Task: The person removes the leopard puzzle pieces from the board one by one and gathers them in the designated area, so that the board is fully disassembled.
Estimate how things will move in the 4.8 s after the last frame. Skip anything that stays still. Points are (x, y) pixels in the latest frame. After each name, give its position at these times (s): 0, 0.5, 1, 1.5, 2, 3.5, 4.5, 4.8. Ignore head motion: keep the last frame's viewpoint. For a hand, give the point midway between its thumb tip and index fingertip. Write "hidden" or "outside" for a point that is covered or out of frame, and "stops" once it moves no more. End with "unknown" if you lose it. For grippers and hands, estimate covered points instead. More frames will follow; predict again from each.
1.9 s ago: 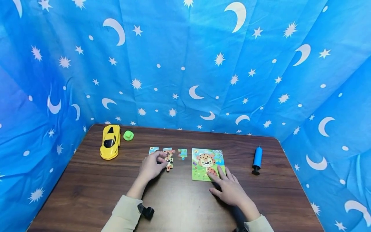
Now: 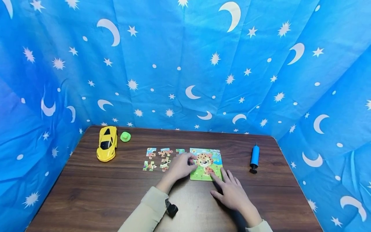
blue and green edge puzzle piece: (216, 162) (216, 162) (216, 162) (216, 162) (216, 162) (204, 162) (181, 166) (180, 166)
left hand: (199, 162) (211, 161) (215, 163) (215, 164) (214, 161) (202, 158) (181, 162) (181, 161)

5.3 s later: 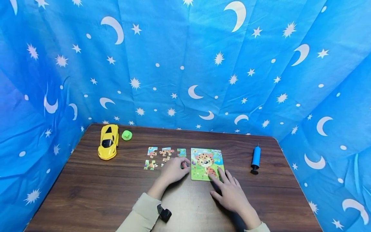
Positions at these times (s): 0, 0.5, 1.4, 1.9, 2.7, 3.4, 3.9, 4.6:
green corner puzzle piece: (197, 174) (197, 174) (197, 174) (197, 174) (191, 172) (149, 177) (146, 178) hidden
left hand: (193, 166) (198, 171) (198, 172) (198, 172) (192, 167) (150, 171) (146, 173) (162, 168)

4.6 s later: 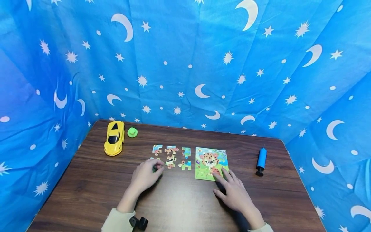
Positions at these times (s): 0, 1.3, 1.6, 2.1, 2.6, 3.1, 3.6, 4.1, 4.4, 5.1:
leopard body puzzle piece: (212, 174) (212, 174) (212, 174) (212, 174) (213, 174) (213, 173) (200, 172) (176, 174) (169, 176) (169, 177)
left hand: (167, 166) (211, 171) (212, 171) (212, 172) (212, 171) (213, 168) (198, 168) (174, 169) (169, 171) (169, 170)

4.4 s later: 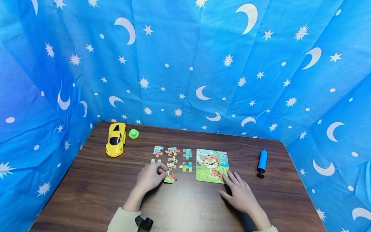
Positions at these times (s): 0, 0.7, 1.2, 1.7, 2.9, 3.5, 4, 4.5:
left hand: (170, 172) (170, 171) (183, 172) (205, 173) (220, 172) stops

